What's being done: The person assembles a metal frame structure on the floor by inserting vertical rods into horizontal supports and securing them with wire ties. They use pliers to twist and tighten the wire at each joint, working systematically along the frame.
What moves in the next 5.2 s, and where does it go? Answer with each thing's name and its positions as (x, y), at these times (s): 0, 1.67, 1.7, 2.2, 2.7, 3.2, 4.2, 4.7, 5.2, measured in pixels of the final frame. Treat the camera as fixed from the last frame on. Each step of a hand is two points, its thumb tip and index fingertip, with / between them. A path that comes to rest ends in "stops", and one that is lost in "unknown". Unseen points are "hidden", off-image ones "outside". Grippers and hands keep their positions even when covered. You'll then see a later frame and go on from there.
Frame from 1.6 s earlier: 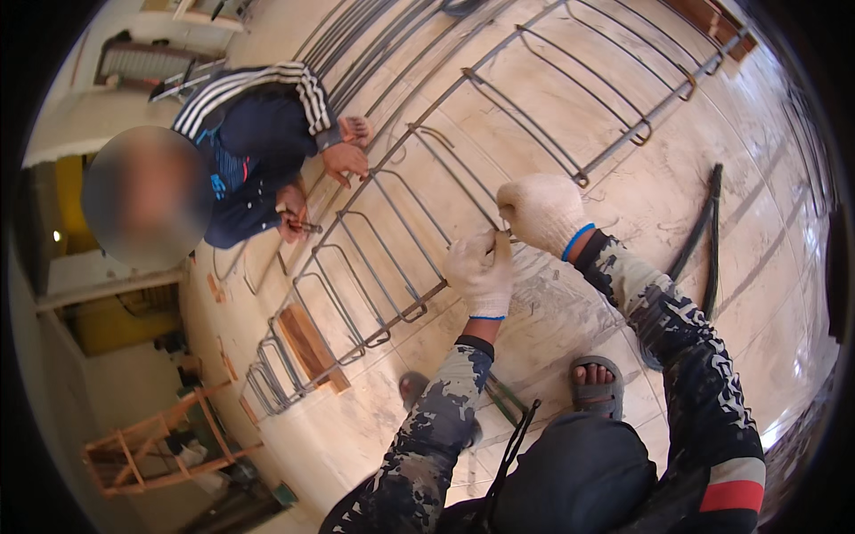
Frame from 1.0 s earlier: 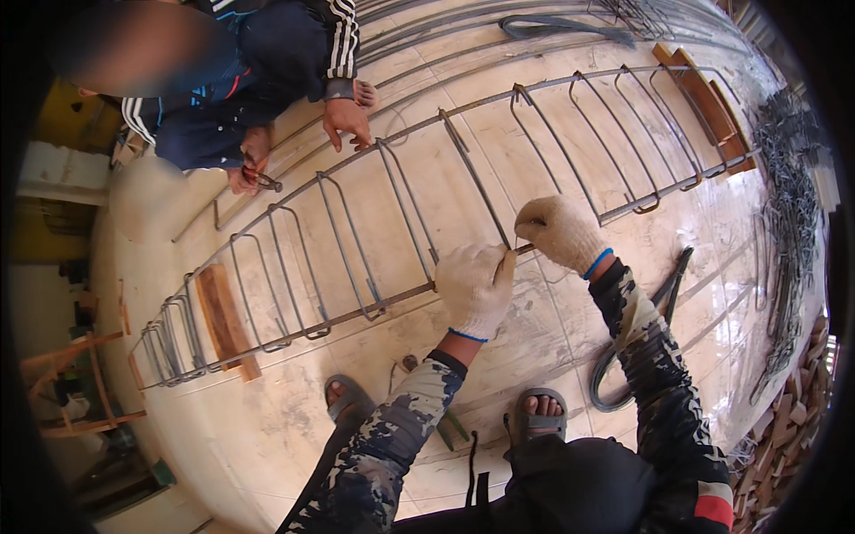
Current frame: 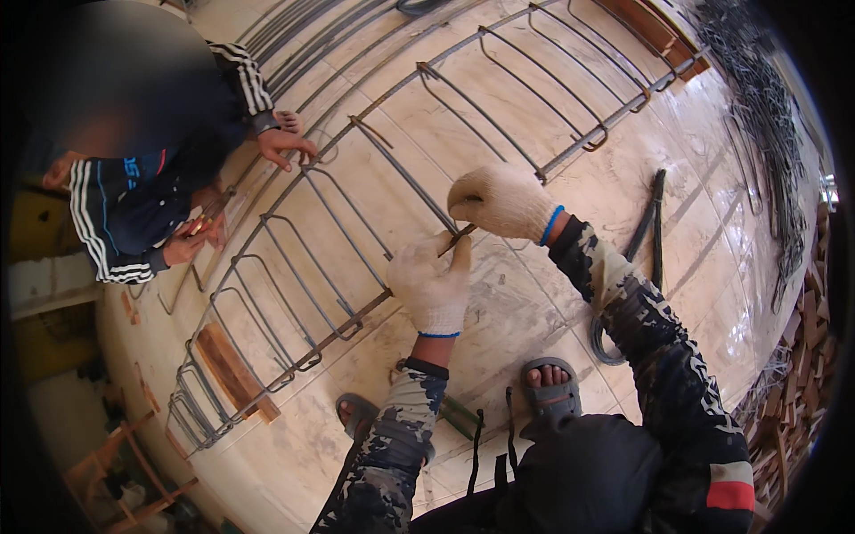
thin tie wire: (453, 228) (467, 257) (470, 256) (469, 255) (454, 233) (461, 230) (484, 238) (455, 225) (452, 233)
left hand: (463, 242)/(447, 237) (438, 233)/(433, 240) (437, 232)/(431, 239) (439, 227)/(435, 236) (442, 235)/(440, 237) (458, 234)/(454, 233) (463, 227)/(458, 236) (456, 229)/(449, 240) (452, 239)/(437, 240)
right hand: (460, 209)/(461, 206) (494, 268)/(494, 267) (495, 269)/(495, 269) (491, 274)/(488, 269) (461, 209)/(463, 209) (453, 211)/(460, 208) (508, 244)/(503, 229) (454, 236)/(445, 226) (458, 232)/(455, 227)

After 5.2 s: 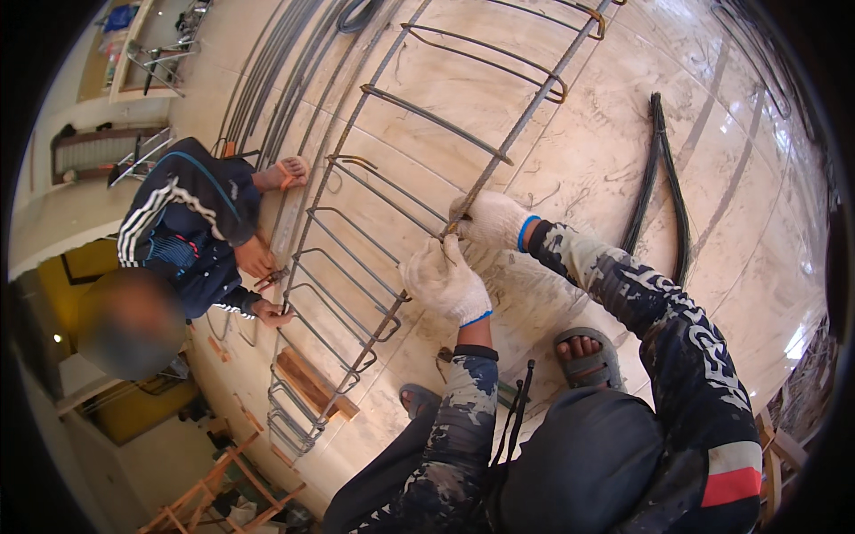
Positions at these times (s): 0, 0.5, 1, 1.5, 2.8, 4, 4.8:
left hand: (446, 238)/(432, 243) (449, 235)/(435, 240) (446, 236)/(437, 238) (450, 237)/(433, 238) (450, 249)/(446, 245) (439, 239)/(439, 241) (429, 237)/(429, 237)
right hand: (454, 228)/(454, 222) (448, 219)/(445, 212) (459, 234)/(463, 229) (457, 236)/(460, 227) (454, 248)/(461, 243) (455, 250)/(452, 245) (467, 245)/(457, 241)

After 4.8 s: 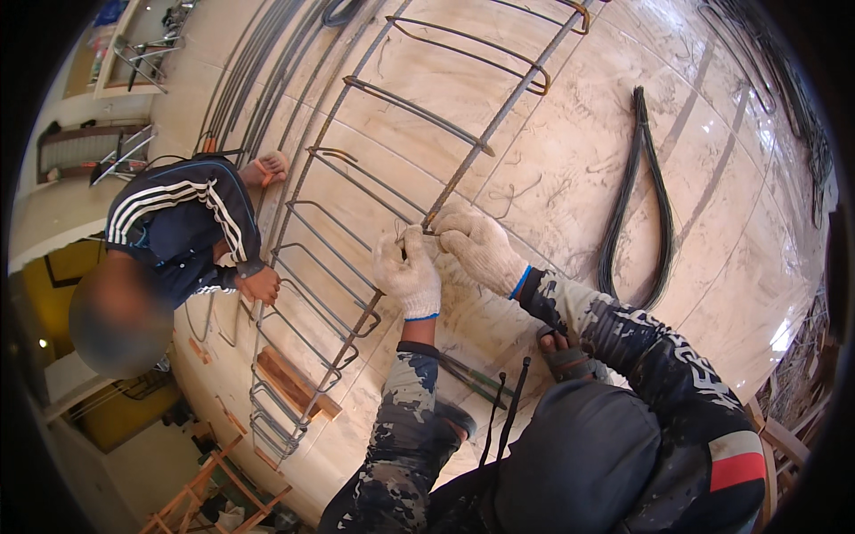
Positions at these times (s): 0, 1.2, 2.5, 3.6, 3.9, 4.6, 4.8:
green-handled pliers: (456, 371) (456, 371) (456, 371) (464, 359) (469, 324) (438, 297) (417, 301)
left hand: (407, 230)/(407, 231) (419, 244)/(414, 243) (498, 298)/(492, 287) (426, 384)/(414, 367) (466, 316)/(479, 318) (467, 280)/(482, 281) (460, 274)/(474, 275)
right hand: (445, 237)/(435, 233) (422, 234)/(428, 232) (403, 242)/(419, 241) (475, 377)/(473, 377) (501, 353)/(494, 347) (502, 289)/(477, 290) (489, 285)/(468, 285)

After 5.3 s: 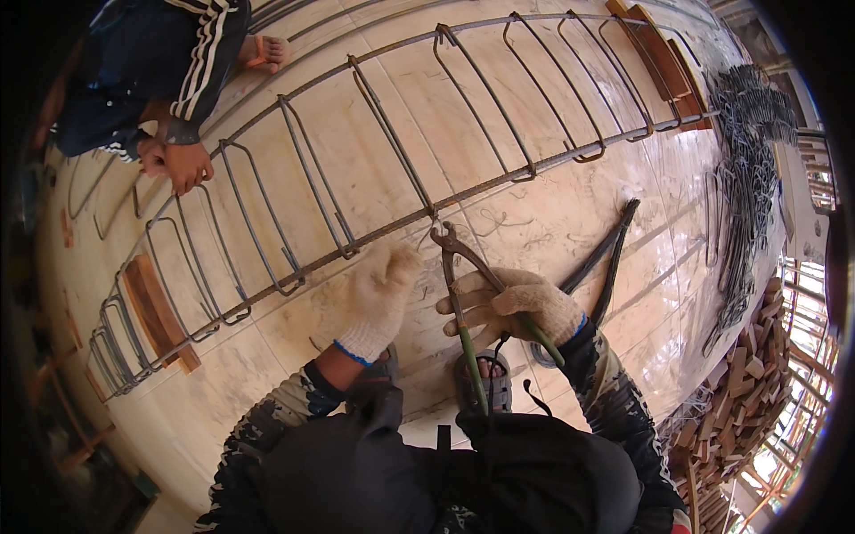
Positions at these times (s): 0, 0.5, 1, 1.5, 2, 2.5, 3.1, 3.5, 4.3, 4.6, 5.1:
green-handled pliers: (478, 290) (488, 294) (485, 278) (487, 273) (476, 282) (470, 280) (494, 264) (494, 268) (479, 285) (468, 284) (500, 268)
thin tie wire: (430, 227) (425, 231) (424, 232) (429, 233) (416, 224) (416, 224) (444, 210) (450, 209) (457, 208) (449, 204) (445, 208)
left hand: (412, 253)/(420, 260) (401, 244)/(410, 258) (402, 250)/(410, 262) (418, 259)/(422, 267) (410, 251)/(404, 225) (441, 217)/(435, 170) (440, 227)/(432, 176) (490, 245)/(513, 241) (438, 256)/(423, 210) (439, 217)/(432, 169) (427, 220)/(423, 171)
right hand: (500, 305)/(453, 290) (524, 304)/(460, 300) (509, 270)/(453, 275) (501, 268)/(462, 261) (482, 281)/(450, 289) (481, 277)/(466, 284) (497, 284)/(518, 276) (486, 290)/(505, 273) (523, 278)/(496, 299) (495, 291)/(480, 306) (503, 291)/(528, 288)

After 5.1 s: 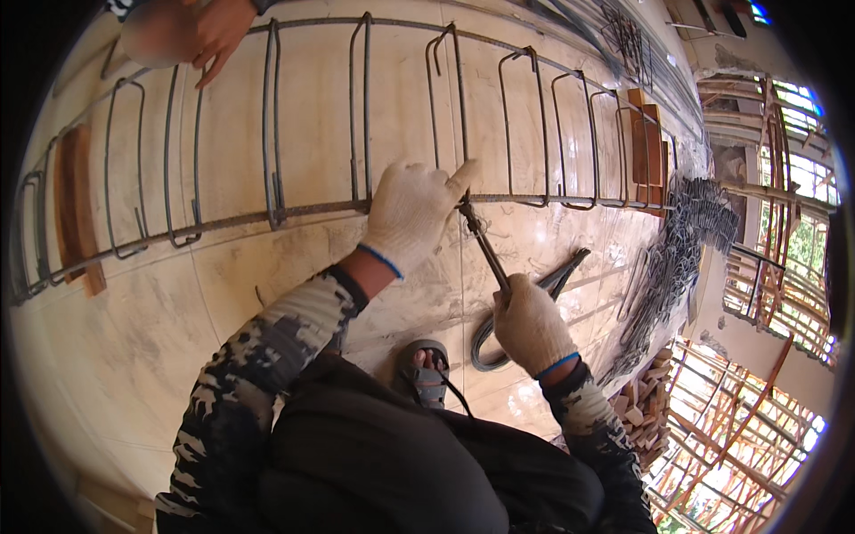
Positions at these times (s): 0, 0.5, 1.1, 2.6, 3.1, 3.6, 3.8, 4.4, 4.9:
green-handled pliers: (498, 272) (498, 274) (533, 246) (498, 290) (474, 298) stops
thin tie wire: (464, 202) (462, 208) (478, 201) (500, 211) stops
left hand: (445, 206)/(467, 162) (490, 274)/(493, 272) (489, 274)/(486, 273) (495, 280)/(483, 285) (424, 316)/(418, 311) (457, 210)/(426, 183) (459, 208)/(425, 193) (440, 214)/(434, 190) (452, 207)/(423, 194)
right hand: (492, 293)/(512, 296) (477, 317)/(484, 307) (495, 302)/(487, 322) (452, 324)/(456, 317) (475, 326)/(481, 332) (478, 323)/(481, 329) (468, 321)/(471, 323) (462, 320)/(466, 324) (452, 328)/(460, 327)

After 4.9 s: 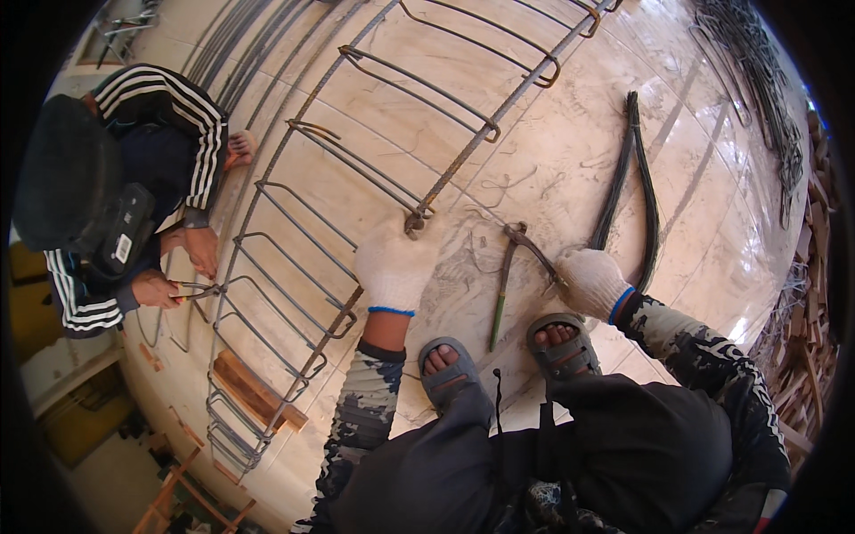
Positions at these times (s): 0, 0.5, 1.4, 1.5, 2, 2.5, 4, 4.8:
green-handled pliers: (526, 266) (511, 322) stops
left hand: (435, 214)/(410, 225) (438, 210)/(412, 229) (418, 415)/(413, 410) (404, 420)/(400, 413) outside unknown
right hand: (562, 287)/(572, 278) (555, 280)/(565, 275) (489, 329)/(491, 320) (487, 332)/(491, 325) (586, 275)/(592, 265) (677, 289)/(690, 279) (619, 411)/(623, 411) (592, 443)/(581, 432)

